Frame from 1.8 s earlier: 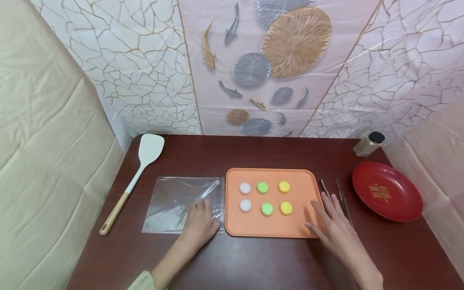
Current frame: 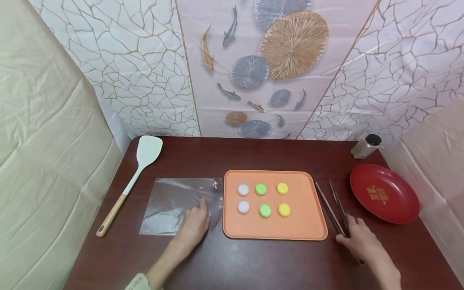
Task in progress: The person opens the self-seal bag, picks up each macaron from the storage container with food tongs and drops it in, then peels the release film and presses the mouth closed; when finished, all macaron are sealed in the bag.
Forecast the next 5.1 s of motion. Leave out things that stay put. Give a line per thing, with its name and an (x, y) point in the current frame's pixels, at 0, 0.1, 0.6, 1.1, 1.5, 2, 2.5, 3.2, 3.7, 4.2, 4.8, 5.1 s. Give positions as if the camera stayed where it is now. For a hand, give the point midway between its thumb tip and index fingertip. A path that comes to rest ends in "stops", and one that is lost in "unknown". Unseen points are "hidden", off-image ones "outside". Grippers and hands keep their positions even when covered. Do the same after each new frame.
metal food tongs: (337, 217) (339, 215) (342, 204) (316, 209) (311, 207) (313, 207) (270, 211) (235, 217) (227, 215) (225, 214) (217, 216) (204, 217)
yellow macaron: (282, 188) (282, 188) (282, 188) (282, 188) (282, 188) (283, 189) (233, 199) (203, 209) hidden hidden hidden (165, 211)
right hand: (346, 224) (347, 225) (350, 220) (332, 219) (325, 218) (328, 216) (287, 217) (251, 218) (241, 218) (239, 217) (233, 218) (222, 217)

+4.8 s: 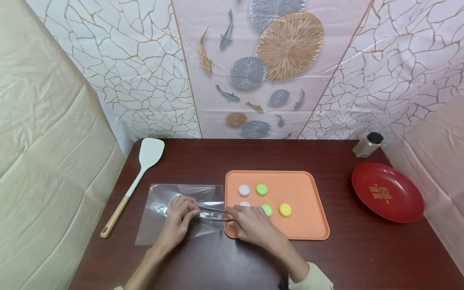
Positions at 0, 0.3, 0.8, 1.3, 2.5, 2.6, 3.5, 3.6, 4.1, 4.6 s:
metal food tongs: (215, 215) (203, 216) (197, 218) (196, 216) (231, 219) (241, 220) (322, 227) (322, 227) (314, 222) (271, 216)
yellow macaron: hidden (166, 211) (160, 214) (155, 211) stops
yellow macaron: (285, 209) (285, 209) (285, 209) (285, 209) (285, 209) (285, 209) (285, 209) (285, 210) (277, 204) (236, 206)
left hand: (205, 210) (205, 211) (204, 216) (203, 215) (201, 218) (201, 219) (198, 218) (199, 219) (200, 215) (198, 220)
right hand: (233, 218) (223, 217) (212, 216) (209, 215) (250, 223) (263, 223) (339, 236) (339, 236) (330, 230) (289, 223)

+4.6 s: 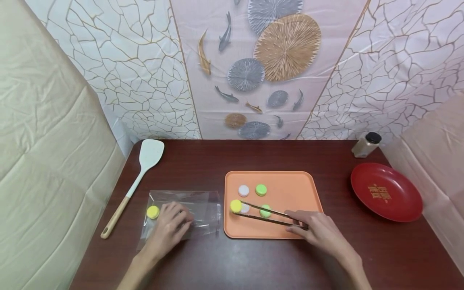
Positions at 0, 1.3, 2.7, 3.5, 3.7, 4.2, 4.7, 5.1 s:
metal food tongs: (270, 216) (210, 220) (199, 221) (284, 215) (298, 217) (302, 224) (294, 219) (268, 214)
yellow macaron: (236, 206) hidden (154, 221) stops
green macaron: (265, 211) (265, 211) (265, 211) (265, 211) (265, 211) (265, 211) (258, 206) (232, 205)
right hand: (288, 223) (229, 220) (214, 220) (299, 225) (313, 230) (315, 232) (309, 227) (283, 219)

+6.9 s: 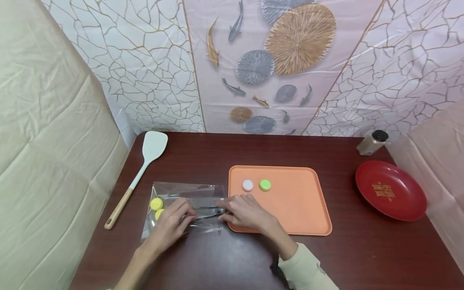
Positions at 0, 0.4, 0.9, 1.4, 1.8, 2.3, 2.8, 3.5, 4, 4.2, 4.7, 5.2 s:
metal food tongs: (207, 212) (223, 210) (282, 199) (298, 200) (298, 200) (285, 201) (252, 210) (225, 208) (214, 204) (210, 204) (211, 204) (246, 210)
green macaron: (265, 184) (265, 184) (265, 184) (265, 184) (265, 185) (250, 188) (218, 204) (192, 203) (182, 196) (177, 197) stops
right hand: (224, 213) (240, 211) (296, 207) (312, 208) (311, 207) (301, 208) (270, 214) (241, 210) (229, 205) (225, 206) (228, 206) (265, 214)

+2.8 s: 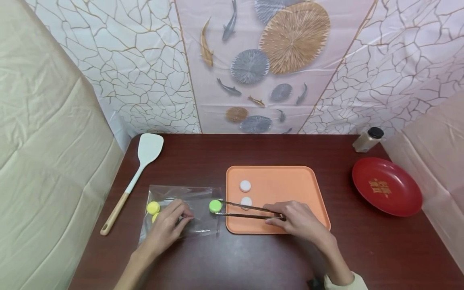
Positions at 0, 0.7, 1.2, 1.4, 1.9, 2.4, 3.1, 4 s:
metal food tongs: (250, 211) (223, 210) (211, 206) (207, 206) (209, 206) (244, 211) (277, 209) (280, 212)
green macaron: (215, 206) (189, 206) (179, 199) (174, 200) stops
right hand: (268, 214) (239, 211) (227, 207) (222, 208) (225, 208) (263, 215) (294, 216) (294, 218)

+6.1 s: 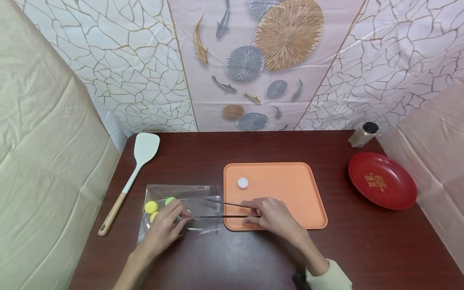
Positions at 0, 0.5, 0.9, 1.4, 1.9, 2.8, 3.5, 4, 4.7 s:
metal food tongs: (230, 210) (258, 195) (272, 193) (272, 194) (269, 194) (219, 205) (218, 206) (289, 199) (341, 199)
pale lilac macaron: (243, 183) (243, 183) (243, 183) (243, 183) (239, 183) (187, 201) stops
right hand: (246, 212) (274, 201) (287, 199) (288, 201) (284, 201) (236, 207) (237, 209) (305, 210) (352, 212)

